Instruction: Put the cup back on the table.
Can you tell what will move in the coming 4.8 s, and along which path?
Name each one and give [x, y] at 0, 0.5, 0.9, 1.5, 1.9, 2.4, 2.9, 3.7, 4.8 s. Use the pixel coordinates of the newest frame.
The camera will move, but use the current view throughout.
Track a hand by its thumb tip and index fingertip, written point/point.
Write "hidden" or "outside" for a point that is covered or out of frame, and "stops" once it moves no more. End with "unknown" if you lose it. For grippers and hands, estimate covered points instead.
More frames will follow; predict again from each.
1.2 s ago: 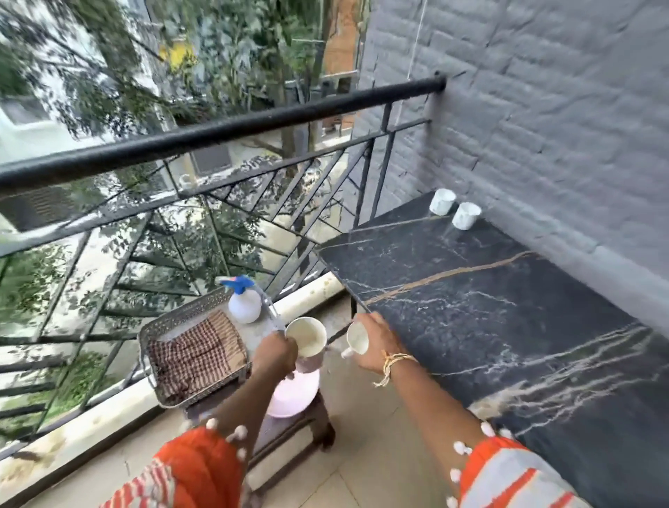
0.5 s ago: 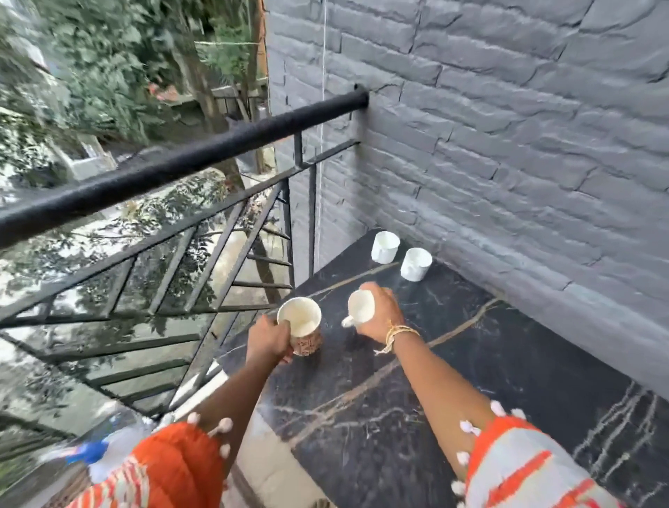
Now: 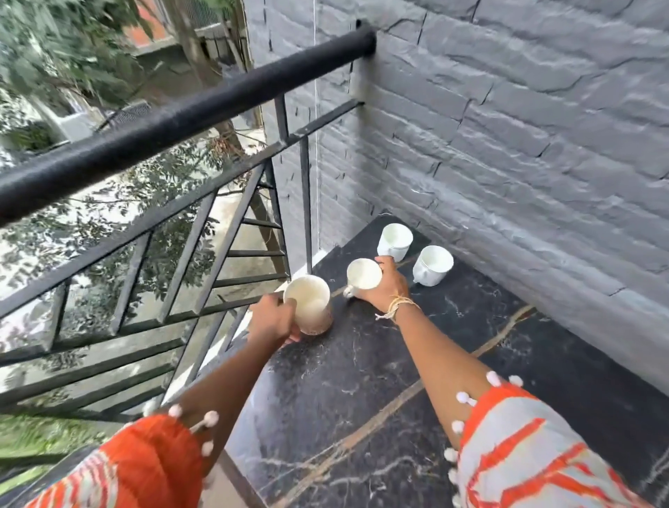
large mug with red pattern: [309, 304] [350, 316] [402, 308] [403, 299] stops
pink bowl: hidden hidden hidden hidden hidden outside outside outside [279, 398]
left hand: [290, 304]/[295, 311] [333, 314]/[339, 322] [383, 299]/[384, 310] [348, 352]/[346, 339] outside/[310, 466] outside outside outside [230, 438]/[231, 405]
right hand: [350, 292]/[375, 262] [358, 352]/[377, 305] [385, 329]/[410, 307] [394, 378]/[403, 347] outside/[353, 491] outside outside outside [311, 439]/[318, 424]

